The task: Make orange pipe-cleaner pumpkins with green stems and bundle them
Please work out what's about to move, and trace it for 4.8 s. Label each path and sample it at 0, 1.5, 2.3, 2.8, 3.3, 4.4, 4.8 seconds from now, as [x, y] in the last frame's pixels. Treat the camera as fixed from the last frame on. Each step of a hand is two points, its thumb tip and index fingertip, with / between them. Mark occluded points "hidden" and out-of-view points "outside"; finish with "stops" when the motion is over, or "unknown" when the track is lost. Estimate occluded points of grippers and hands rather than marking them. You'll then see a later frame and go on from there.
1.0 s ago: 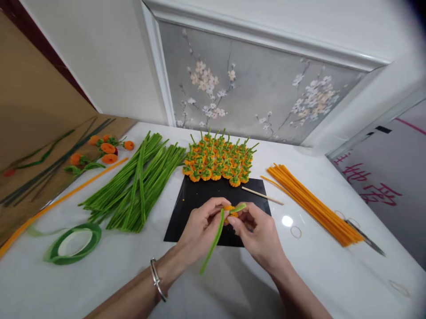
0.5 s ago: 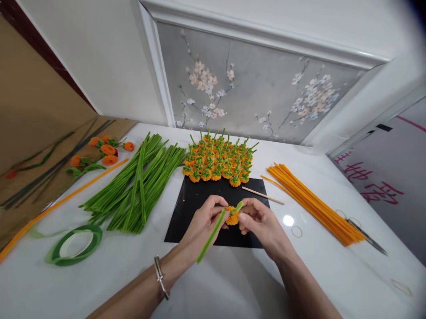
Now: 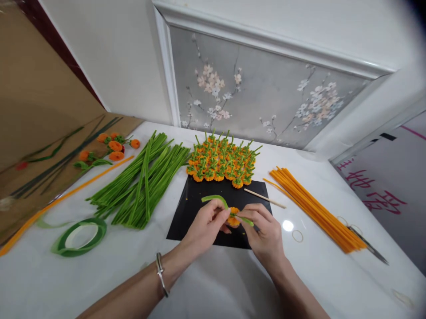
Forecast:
orange pipe-cleaner pumpkin with green stem: [233, 218] [236, 220] [230, 215] [232, 211] [231, 209] [231, 209] [239, 209]
left hand: [233, 208]/[229, 215] [237, 222]/[240, 217] [234, 209]/[232, 213] [232, 205]/[232, 208] [229, 205]/[232, 205] [224, 212]/[237, 208] [232, 215]/[237, 206]
right hand: [245, 215]/[236, 218] [245, 208]/[245, 212] [242, 217]/[236, 219] [230, 220]/[235, 210] [236, 217]/[239, 207] [260, 208]/[257, 206] [244, 211]/[246, 209]

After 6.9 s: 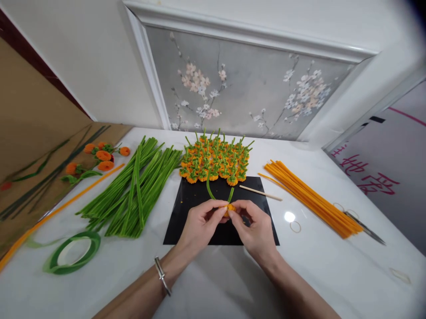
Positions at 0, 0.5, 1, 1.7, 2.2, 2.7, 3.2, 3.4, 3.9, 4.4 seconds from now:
left hand: [226, 209]/[231, 206] [227, 210]/[231, 210] [225, 204]/[224, 210] [226, 214]/[228, 212] [225, 214]/[230, 214] [226, 215]/[230, 212] [228, 216]/[231, 215] [227, 216]/[229, 215] [229, 212]/[228, 209] [229, 212]/[230, 210]

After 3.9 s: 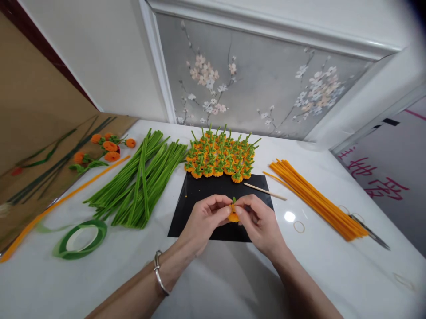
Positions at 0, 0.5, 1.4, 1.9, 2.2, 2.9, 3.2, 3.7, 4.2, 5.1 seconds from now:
left hand: [234, 207]/[233, 204] [235, 207]/[236, 205] [233, 206]/[235, 201] [234, 208]/[237, 203] [236, 211]/[238, 199] [235, 205]/[239, 203] [234, 202]/[235, 203] [234, 204]/[231, 205] [237, 210]/[237, 196] [232, 215]/[239, 199]
right hand: [240, 208]/[236, 208] [238, 209]/[236, 203] [237, 210]/[232, 205] [242, 207]/[233, 207] [244, 204]/[239, 206] [241, 205]/[240, 201] [244, 210]/[238, 206] [242, 213]/[232, 213] [242, 212]/[243, 205] [242, 216]/[246, 201]

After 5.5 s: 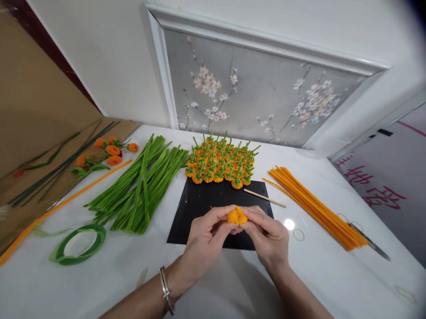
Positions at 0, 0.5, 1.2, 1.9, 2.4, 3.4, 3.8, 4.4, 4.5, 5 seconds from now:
orange pipe-cleaner pumpkin with green stem: [237, 216] [233, 209] [230, 220] [226, 223] [219, 232] [228, 215] [234, 218] [257, 207] [253, 204] [243, 198]
left hand: [232, 221]/[238, 209] [238, 221]/[237, 195] [241, 239]/[236, 198] [237, 226]/[236, 226] [232, 222]/[222, 237] [233, 223]/[235, 208] [235, 220]/[240, 189] [255, 213]/[252, 203] [253, 209]/[252, 200] [241, 197]/[249, 192]
right hand: [243, 222]/[242, 212] [242, 215]/[238, 205] [245, 219]/[237, 221] [239, 225]/[232, 236] [231, 230]/[231, 249] [239, 222]/[234, 212] [243, 215]/[238, 208] [261, 212]/[260, 203] [258, 209]/[256, 198] [244, 198]/[242, 192]

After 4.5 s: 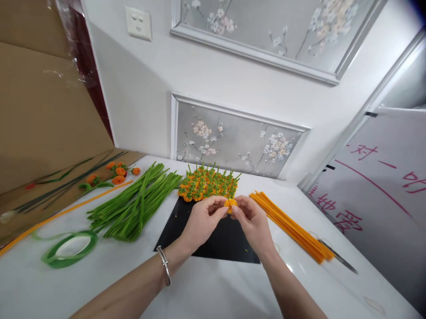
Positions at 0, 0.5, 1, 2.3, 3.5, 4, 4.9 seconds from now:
orange pipe-cleaner pumpkin with green stem: [230, 205] [226, 206] [226, 211] [226, 208] [226, 216] [227, 208] [225, 216]
left hand: [230, 207]/[230, 203] [224, 204]/[231, 202] [224, 210]/[228, 208] [224, 207]/[227, 204] [229, 219]/[231, 213] [227, 213]/[229, 202] [223, 216]/[227, 211]
right hand: [233, 207]/[233, 202] [226, 205]/[226, 203] [226, 209]/[226, 211] [230, 210]/[228, 202] [233, 215]/[227, 216] [231, 210]/[230, 207] [229, 215]/[225, 214]

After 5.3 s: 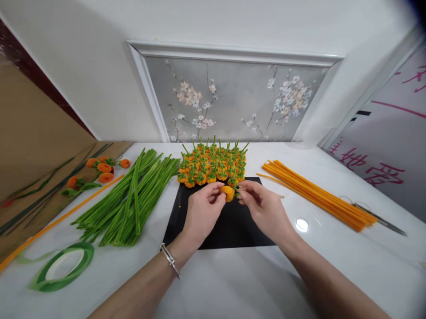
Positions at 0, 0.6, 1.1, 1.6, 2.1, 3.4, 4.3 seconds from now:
orange pipe-cleaner pumpkin with green stem: [227, 193] [231, 196] [233, 199] [234, 197] [234, 197] [234, 195] [235, 193]
left hand: [226, 195]/[228, 187] [235, 196]/[239, 195] [233, 190]/[238, 198] [232, 191]/[235, 188] [231, 190]/[234, 187] [235, 202]/[235, 187] [232, 198]/[233, 194]
right hand: [241, 194]/[235, 188] [236, 199]/[230, 194] [238, 195]/[232, 193] [237, 204]/[229, 190] [237, 206]/[234, 181] [240, 200]/[236, 188] [240, 199]/[235, 189]

